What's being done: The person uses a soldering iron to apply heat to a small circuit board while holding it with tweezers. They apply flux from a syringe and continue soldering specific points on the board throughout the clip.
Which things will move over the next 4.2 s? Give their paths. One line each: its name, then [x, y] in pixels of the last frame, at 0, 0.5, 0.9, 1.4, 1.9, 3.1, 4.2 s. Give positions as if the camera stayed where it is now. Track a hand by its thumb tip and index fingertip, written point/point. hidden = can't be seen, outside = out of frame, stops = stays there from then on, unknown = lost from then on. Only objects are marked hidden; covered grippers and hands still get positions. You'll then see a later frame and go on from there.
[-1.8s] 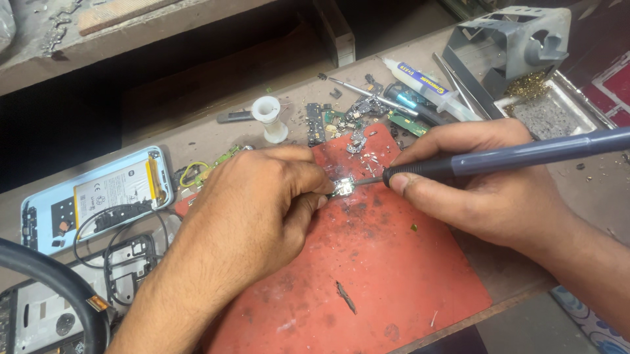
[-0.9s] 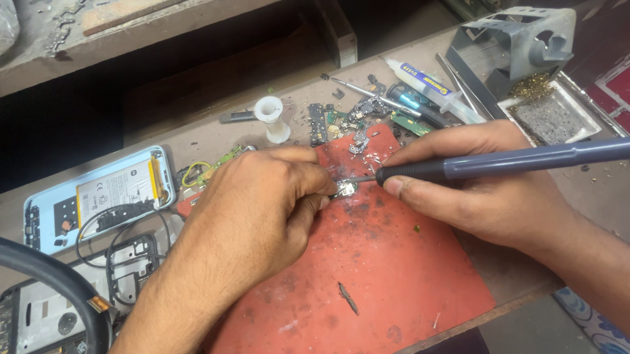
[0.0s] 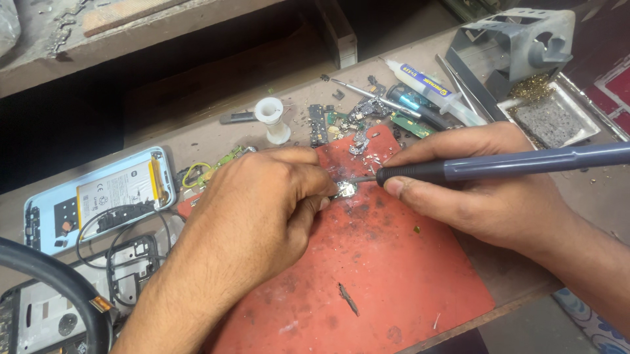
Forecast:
blue soldering iron with black grip: [470, 167] [471, 168] [472, 166] [470, 167] [483, 159] [476, 165] [472, 164]
right hand: [403, 190]/[392, 169] [402, 189]/[392, 171] [403, 190]/[395, 170] [399, 188]/[391, 170] [411, 181]/[404, 164] [405, 186]/[397, 169] [402, 186]/[394, 164]

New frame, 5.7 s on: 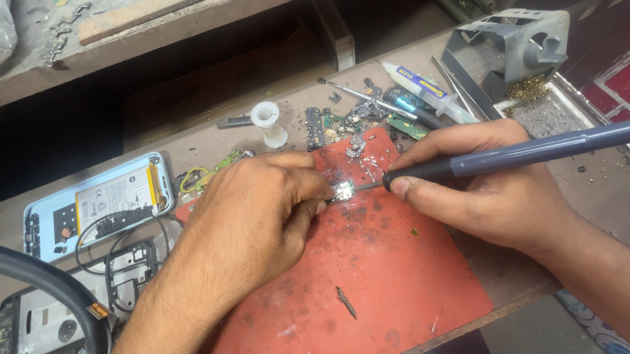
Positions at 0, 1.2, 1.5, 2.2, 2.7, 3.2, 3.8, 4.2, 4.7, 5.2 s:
blue soldering iron with black grip: [474, 162] [474, 164] [477, 165] [494, 155] [503, 146] [504, 143] [511, 141] [534, 129] [529, 129] [514, 137]
curved metal tweezers: hidden hidden hidden [325, 185] [339, 205] [298, 199] [295, 169] [337, 159] [339, 182] [291, 180]
small green circuit board with silver port: [336, 193] [336, 193] [338, 192] [335, 194] [333, 195] [332, 195] [327, 188] [361, 179] [356, 179] [342, 191]
left hand: [310, 209]/[319, 204] [315, 206]/[322, 201] [314, 206]/[322, 203] [319, 197]/[338, 168] [327, 205]/[350, 191] [308, 211]/[307, 187] [302, 178]/[332, 157] [343, 165]/[368, 138] [356, 197]/[327, 184] [307, 186]/[300, 168]
right hand: [406, 191]/[398, 177] [403, 190]/[395, 176] [404, 191]/[398, 177] [419, 171]/[414, 156] [422, 155]/[416, 142] [425, 150]/[418, 137] [429, 142]/[423, 129] [452, 116]/[448, 113] [447, 119]/[444, 113] [434, 135]/[430, 123]

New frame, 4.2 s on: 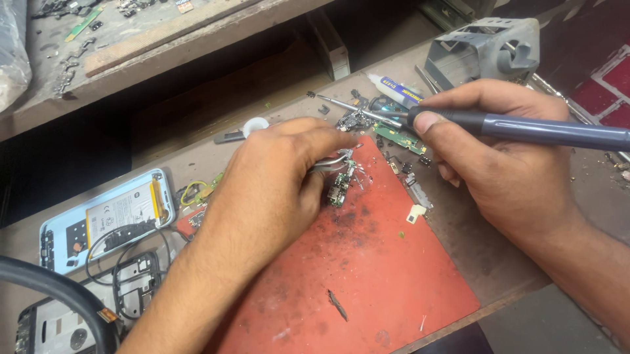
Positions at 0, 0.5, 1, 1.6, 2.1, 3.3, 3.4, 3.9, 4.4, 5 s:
blue soldering iron with black grip: [500, 127] [496, 127] [483, 135] [445, 154] [434, 162] [425, 166] [426, 166] [425, 168] [424, 164] [424, 161]
curved metal tweezers: [317, 166] [323, 187] [277, 188] [281, 180] [292, 198] [294, 202] stops
small green circuit board with silver port: [342, 184] [340, 183] [327, 196] stops
left hand: [323, 171]/[345, 144] [340, 201]/[313, 190] [292, 193]/[286, 176] [278, 190]/[291, 168] [290, 210]/[284, 208] [285, 214]/[278, 215] [285, 214]/[280, 215] stops
right hand: [423, 119]/[421, 116] [419, 122]/[417, 116] [408, 138]/[405, 126] [377, 179]/[367, 161] [371, 187]/[363, 173] [365, 192]/[359, 178] [366, 193]/[359, 178] [367, 197]/[357, 178] [366, 194]/[358, 176] [365, 192]/[357, 173]

